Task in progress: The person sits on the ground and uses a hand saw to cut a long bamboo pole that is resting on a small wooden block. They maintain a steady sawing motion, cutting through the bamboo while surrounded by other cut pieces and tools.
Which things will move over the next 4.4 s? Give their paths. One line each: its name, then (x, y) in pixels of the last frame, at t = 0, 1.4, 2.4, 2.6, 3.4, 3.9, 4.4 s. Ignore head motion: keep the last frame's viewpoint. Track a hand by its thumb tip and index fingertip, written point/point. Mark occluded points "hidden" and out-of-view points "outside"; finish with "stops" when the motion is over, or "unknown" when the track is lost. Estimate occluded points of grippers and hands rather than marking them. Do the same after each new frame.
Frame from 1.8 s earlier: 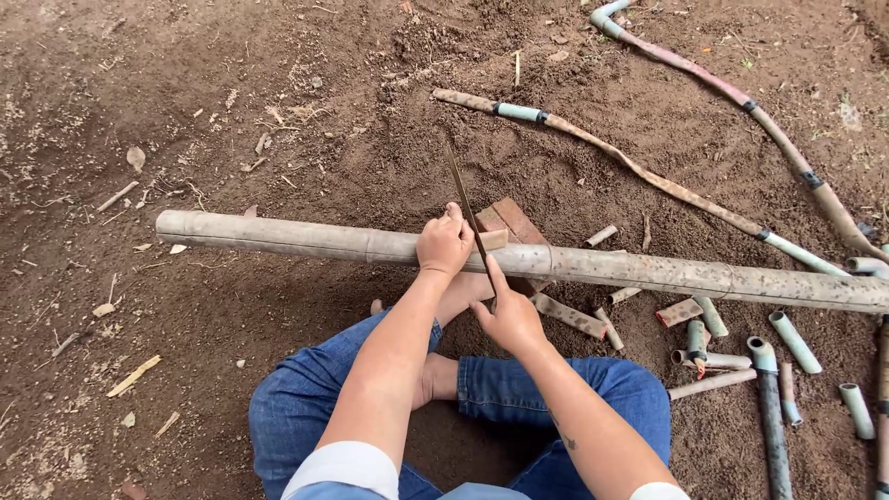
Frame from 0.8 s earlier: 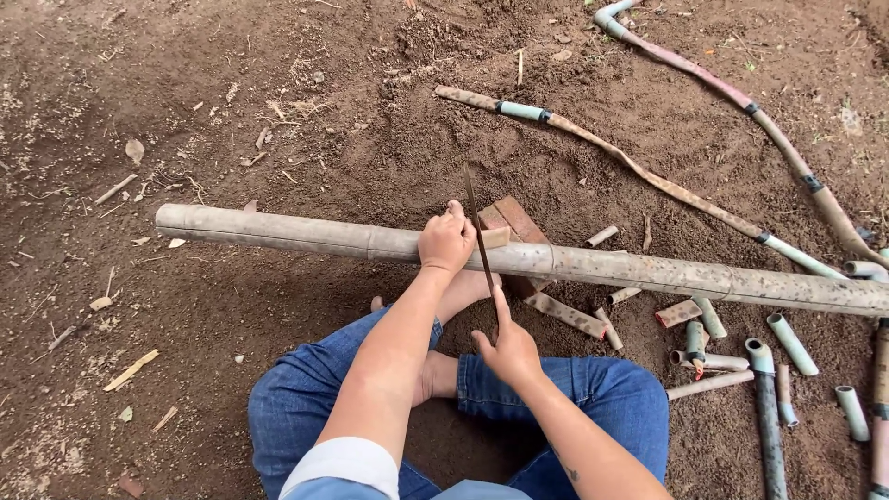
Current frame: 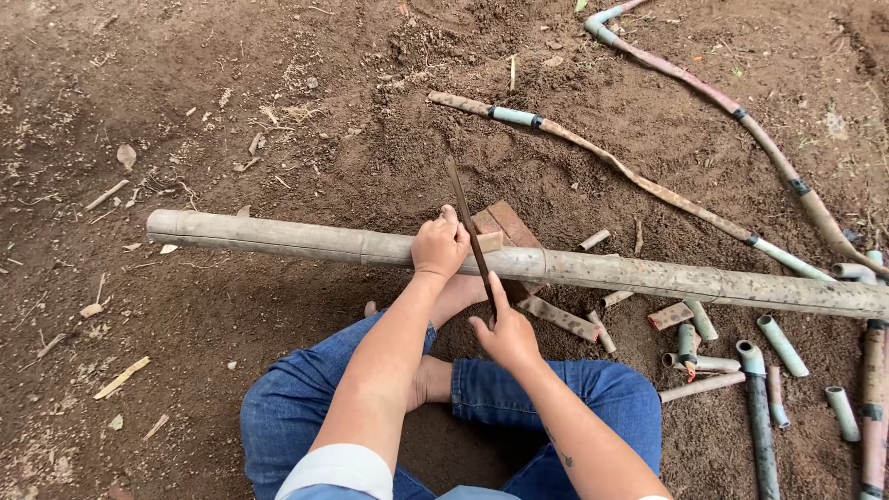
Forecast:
right hand: (475, 321)/(497, 273) (471, 315)/(491, 268) (478, 320)/(498, 275) (469, 322)/(491, 273) (471, 341)/(492, 296) (472, 320)/(492, 273) (475, 308)/(492, 261)

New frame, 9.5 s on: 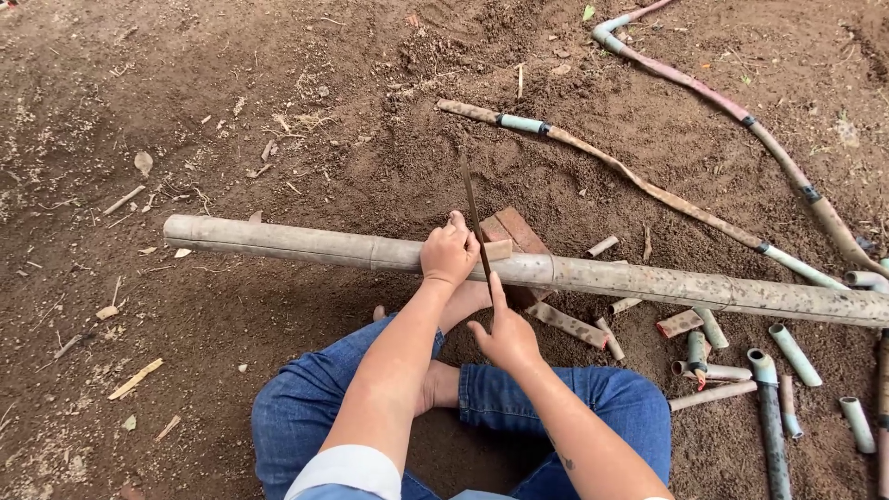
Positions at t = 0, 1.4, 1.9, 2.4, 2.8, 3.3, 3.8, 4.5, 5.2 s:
thin hand saw: (479, 237) (484, 272) (482, 252) (478, 234) (483, 254) (486, 272) (481, 248) (487, 272) (486, 271)
right hand: (474, 322)/(500, 274) (472, 350)/(496, 304) (475, 328)/(498, 281) (476, 314)/(497, 267) (478, 331)/(500, 287) (475, 350)/(498, 306) (475, 325)/(498, 280) (478, 351)/(502, 303) (476, 350)/(500, 305)

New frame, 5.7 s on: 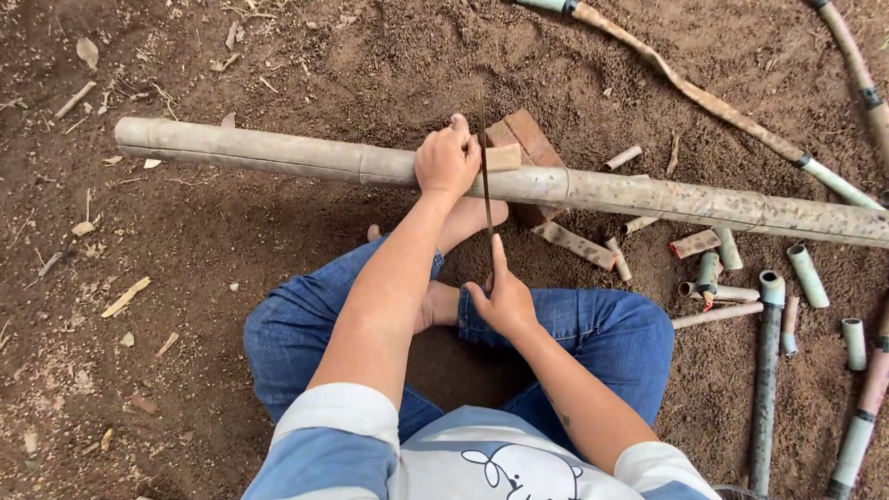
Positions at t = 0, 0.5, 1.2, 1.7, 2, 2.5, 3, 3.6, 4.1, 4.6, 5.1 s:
thin hand saw: (488, 199) (486, 162) (492, 193) (486, 188) (495, 186) (504, 170) (501, 172) (488, 175) (487, 182) (485, 173) (480, 166)
left hand: (476, 138)/(467, 133) (475, 136)/(460, 115) (471, 134)/(462, 110) (470, 145)/(463, 122) (466, 147)/(462, 127) (467, 146)/(457, 123) (475, 148)/(461, 125) (469, 139)/(464, 119) (468, 145)/(461, 120) stops
right hand: (472, 284)/(500, 238) (501, 250)/(508, 207) (498, 268)/(508, 229) (485, 272)/(494, 233) (505, 242)/(502, 216) (514, 227)/(514, 202) (517, 244)/(514, 218) (507, 239)/(504, 215) (509, 242)/(501, 222) (510, 233)/(503, 215) (506, 229)/(498, 209)

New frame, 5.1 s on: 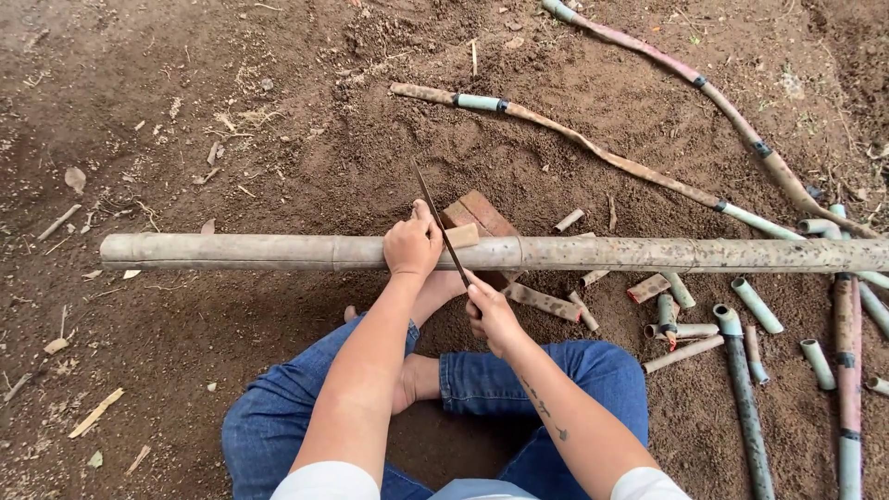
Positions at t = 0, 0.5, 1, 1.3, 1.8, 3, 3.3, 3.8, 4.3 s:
thin hand saw: (443, 233) (442, 235) (441, 233) (450, 251) (452, 257) (456, 267) (446, 241) (449, 244) (456, 259)
right hand: (473, 287)/(464, 270) (469, 286)/(461, 267) (467, 276)/(461, 260) (477, 310)/(468, 292) (476, 318)/(469, 299) (481, 331)/(472, 314) (473, 296)/(466, 282) (475, 303)/(459, 299) (471, 306)/(455, 301)

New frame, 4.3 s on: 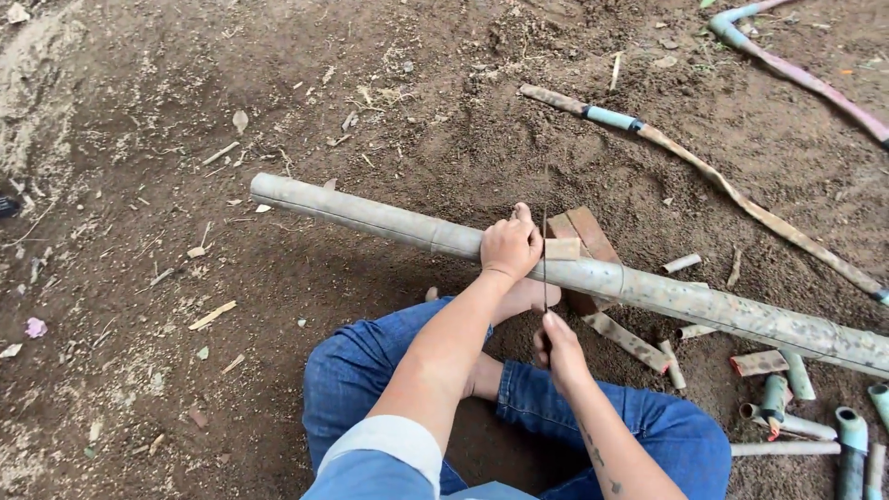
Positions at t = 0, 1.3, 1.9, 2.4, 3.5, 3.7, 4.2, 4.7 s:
thin hand saw: (545, 264) (538, 237) (530, 239) (535, 242) (535, 265) (535, 270) (535, 267) (539, 259)
left hand: (533, 230)/(521, 205) (528, 228)/(523, 202) (526, 228)/(518, 224) (524, 223)/(515, 201) (538, 239)/(521, 211) (525, 233)/(516, 204) (529, 239)/(521, 240) (528, 243)/(520, 250)
right hand: (549, 315)/(533, 305) (550, 290)/(533, 281) (547, 294)/(533, 292) (551, 295)/(539, 293) (551, 314)/(541, 324) (539, 331)/(526, 319) (546, 323)/(524, 325) (553, 310)/(531, 312)

